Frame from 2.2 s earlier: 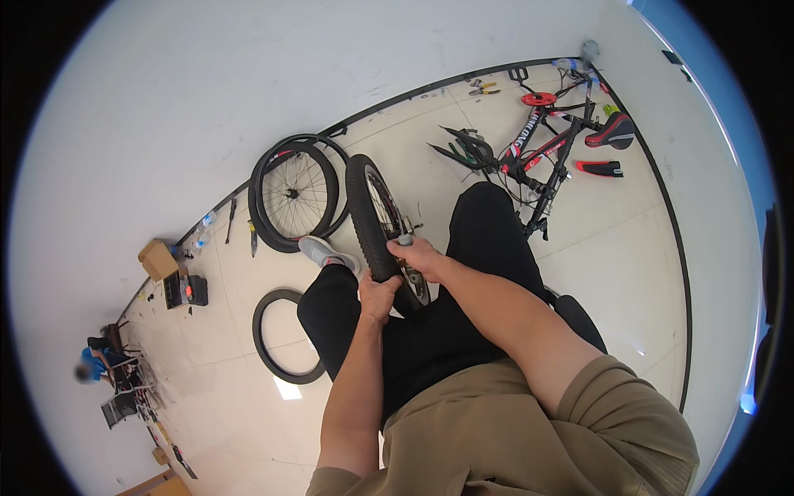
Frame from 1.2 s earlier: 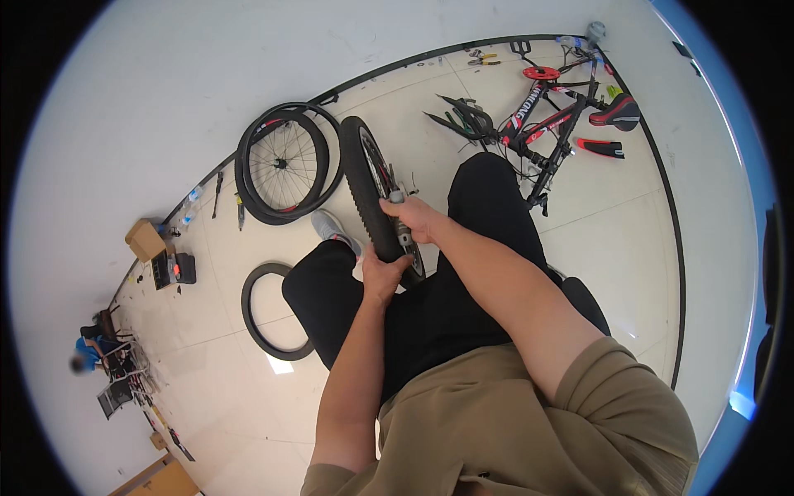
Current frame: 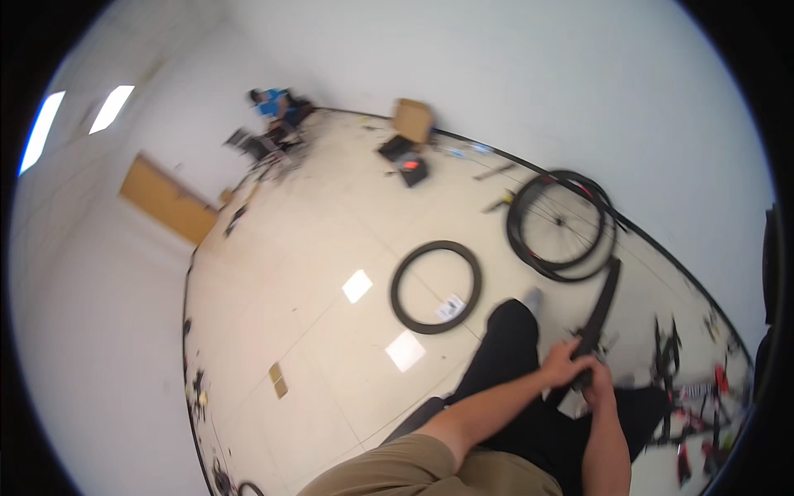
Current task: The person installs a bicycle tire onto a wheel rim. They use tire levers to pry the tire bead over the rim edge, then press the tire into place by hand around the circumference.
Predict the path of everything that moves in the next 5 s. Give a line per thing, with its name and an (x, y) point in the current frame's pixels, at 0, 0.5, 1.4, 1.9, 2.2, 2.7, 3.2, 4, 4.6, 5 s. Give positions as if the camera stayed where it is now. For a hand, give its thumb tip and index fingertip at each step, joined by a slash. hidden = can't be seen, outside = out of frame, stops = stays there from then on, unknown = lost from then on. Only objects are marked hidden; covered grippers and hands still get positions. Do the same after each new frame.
bicycle wheel with knobby black tire and yellow rim strip: (593, 330) (602, 328) (603, 328) (609, 324) (607, 323) (603, 324) (602, 325) (590, 328) (597, 330) (603, 329)
gray-handled screwdriver: (583, 377) (593, 377) (601, 358) (605, 347) (600, 342) (598, 341) (599, 340) (581, 355) (613, 342) (608, 342)
left hand: (589, 359)/(582, 346) (598, 362)/(595, 342) (595, 382)/(587, 339) (585, 358)/(579, 340) (577, 356)/(576, 344) (574, 359)/(576, 344) (574, 365)/(579, 349) (587, 330)/(582, 320) (592, 337)/(589, 325) (589, 352)/(587, 339)
right hand: (587, 357)/(581, 351) (597, 356)/(586, 351) (605, 348)/(594, 340) (603, 329)/(598, 327) (596, 327)/(593, 325) (589, 327)/(586, 326) (585, 333)/(584, 328) (566, 354)/(566, 349) (607, 327)/(604, 322) (606, 324)/(602, 324)

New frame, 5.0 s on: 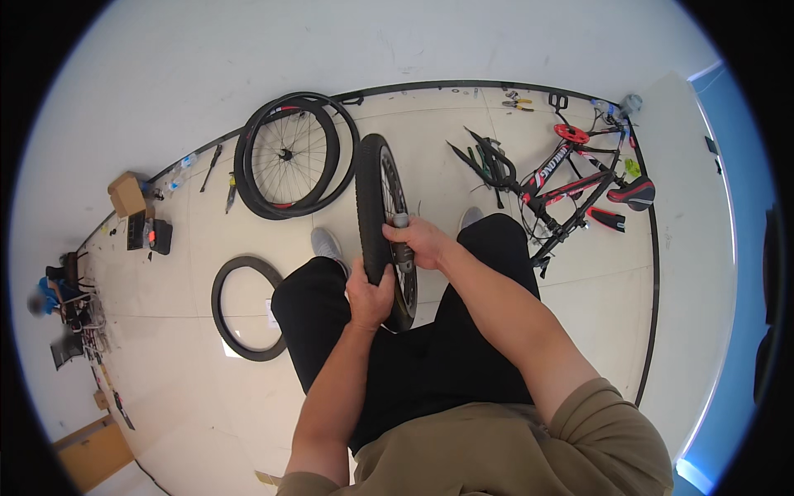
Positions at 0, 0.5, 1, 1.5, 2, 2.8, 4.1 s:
bicycle wheel with knobby black tire and yellow rim strip: (383, 229) (386, 221) (390, 219) (393, 219) (402, 226) (399, 220) (394, 233)
gray-handled screwdriver: (402, 234) (391, 245) (392, 241) (405, 226) (415, 208) hidden (407, 225)
left hand: (390, 263)/(376, 254) (381, 259)/(347, 236) (374, 271)/(349, 232) (378, 273)/(356, 234) (386, 292)/(371, 259) (375, 267)/(361, 261) (379, 238)/(366, 236)
right hand: (382, 223)/(379, 225) (370, 246)/(366, 240) (370, 241)/(366, 236) (386, 224)/(389, 231) (397, 200)/(384, 210) (365, 224)/(369, 224) (383, 219)/(390, 224)

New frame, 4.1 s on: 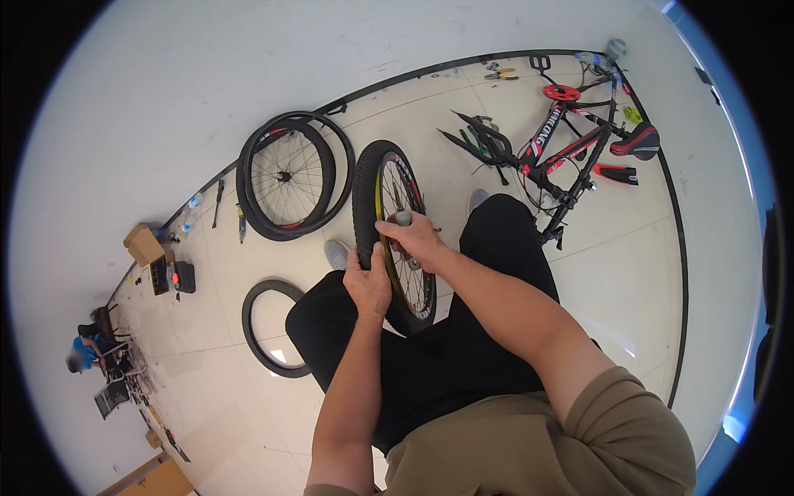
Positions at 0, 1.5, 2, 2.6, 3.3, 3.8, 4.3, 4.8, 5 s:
bicycle wheel with knobby black tire and yellow rim strip: (393, 236) (396, 234) (397, 220) (389, 223) (393, 221) (379, 200) (375, 209) (382, 224) (392, 227)
gray-handled screwdriver: (404, 226) (400, 211) (412, 201) (406, 243) (397, 232) (389, 229) (391, 262) (410, 207) (410, 184)
left hand: (379, 245)/(368, 244) (392, 258)/(367, 248) (399, 260)/(389, 257) (393, 269)/(381, 258) (400, 273)/(391, 261) (398, 269)/(388, 260) (343, 227)/(326, 222) (390, 259)/(375, 256) (406, 272)/(387, 266)
right hand: (379, 225)/(389, 228) (381, 198)/(379, 208) (392, 200)/(397, 207) (386, 238)/(389, 241) (372, 226)/(375, 235) (365, 235)/(369, 237) (372, 282)/(383, 274) (392, 203)/(393, 203) (391, 176)/(390, 181)

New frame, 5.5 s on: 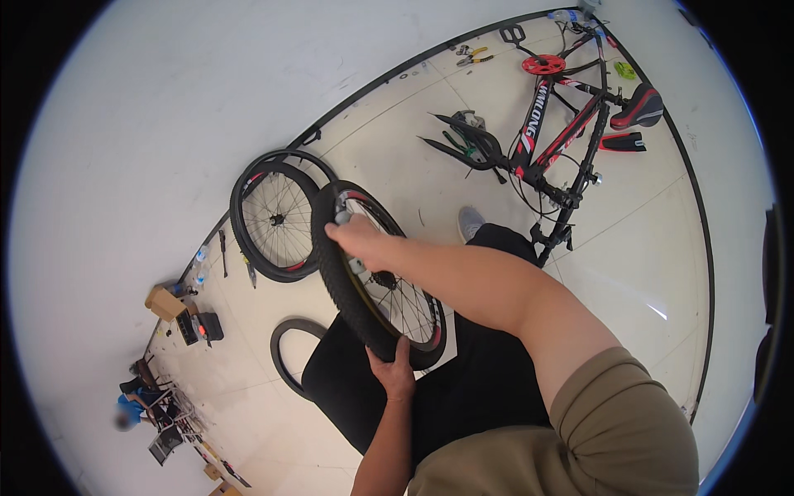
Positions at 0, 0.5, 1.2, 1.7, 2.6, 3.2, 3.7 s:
bicycle wheel with knobby black tire and yellow rim strip: (377, 275) (358, 243) (346, 251) (335, 212) (329, 227) stops
gray-handled screwdriver: (345, 226) (343, 254) (357, 199) (352, 195) (347, 207) (345, 204) (349, 219)
left hand: (403, 336)/(385, 330) (354, 323)/(346, 311) (328, 251)/(339, 241) (340, 251)/(345, 227) (336, 254)/(325, 222) (334, 250)/(326, 218) (293, 230)/(316, 216)
right hand: (326, 226)/(338, 230) (328, 271)/(326, 249) (337, 206)/(340, 199) (325, 187)/(331, 187) (316, 215)/(329, 206) (316, 204)/(329, 201) (328, 236)/(335, 221)

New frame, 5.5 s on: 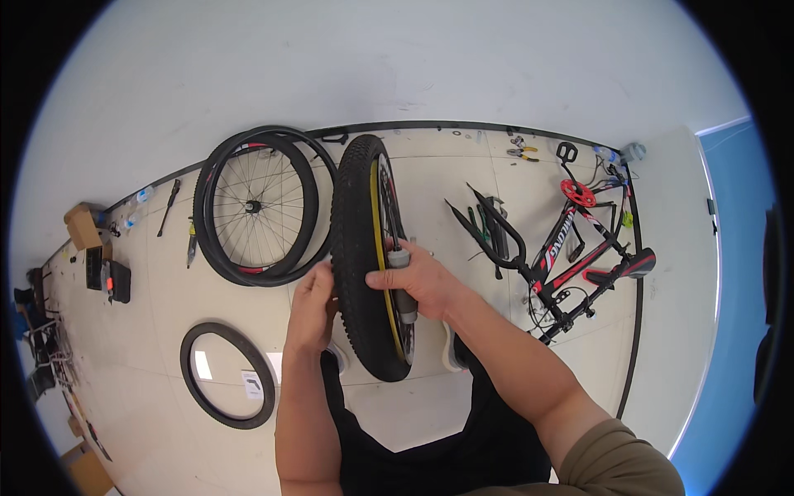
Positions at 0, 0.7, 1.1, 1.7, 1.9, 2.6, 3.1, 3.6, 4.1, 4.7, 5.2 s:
bicycle wheel with knobby black tire and yellow rim strip: (372, 257) (359, 254) (393, 257) (373, 283) (363, 293) (351, 247) (374, 268) (350, 278) (360, 276) stops
gray-handled screwdriver: (401, 270) (407, 252) (423, 248) (395, 290) (380, 308) (396, 276) (402, 270) (374, 278) (380, 281) (371, 288) (364, 290)
left hand: (328, 269)/(345, 258) (353, 281)/(343, 263) (409, 323)/(399, 287) (320, 252)/(353, 252) (338, 266)/(339, 256) (350, 292)/(340, 262) (376, 338)/(374, 303) (311, 276)/(304, 263) (324, 301)/(327, 273) (332, 293)/(325, 275) (335, 290)/(325, 279)
right hand: (370, 278)/(369, 249) (378, 266)/(379, 261) (402, 227)/(390, 233) (361, 303)/(357, 288) (347, 324)/(351, 310) (372, 284)/(378, 280) (372, 271)/(369, 271) (373, 298)/(367, 287) (378, 286)/(375, 278) (371, 293)/(370, 292) (361, 294)/(361, 299)

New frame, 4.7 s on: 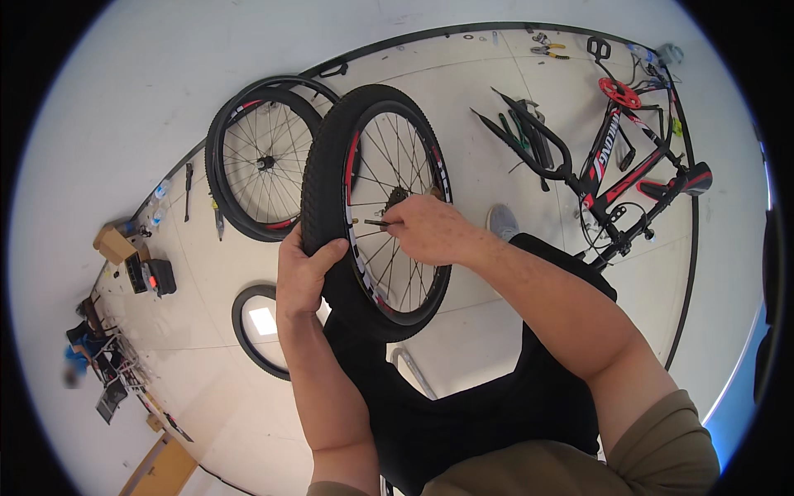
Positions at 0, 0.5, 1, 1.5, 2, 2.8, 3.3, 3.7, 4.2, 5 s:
bicycle wheel with knobby black tire and yellow rim strip: (377, 212) (380, 209) (381, 209) (380, 210) (381, 210) (378, 212) (378, 211) (386, 215) (393, 225) (394, 242)
gray-handled screwdriver: (392, 223) (384, 227) (384, 227) (381, 227) (381, 226) (376, 225) (373, 228) (372, 231) (371, 247) (371, 268)
left hand: (343, 241)/(335, 220) (347, 235)/(337, 224) (347, 240)/(338, 226) (347, 239)/(340, 227) (346, 238)/(338, 227) (347, 240)/(340, 230) (347, 231)/(337, 226) (324, 208)/(329, 210) (354, 252)/(334, 237) (357, 280)/(336, 264)
right hand: (392, 229)/(392, 227) (381, 232)/(384, 237) (382, 231)/(384, 235) (382, 232)/(381, 237) (377, 230)/(377, 231) (393, 238)/(390, 236) (386, 238)/(385, 237) (391, 246)/(386, 241) (386, 255)/(382, 253) (387, 277)/(388, 274)

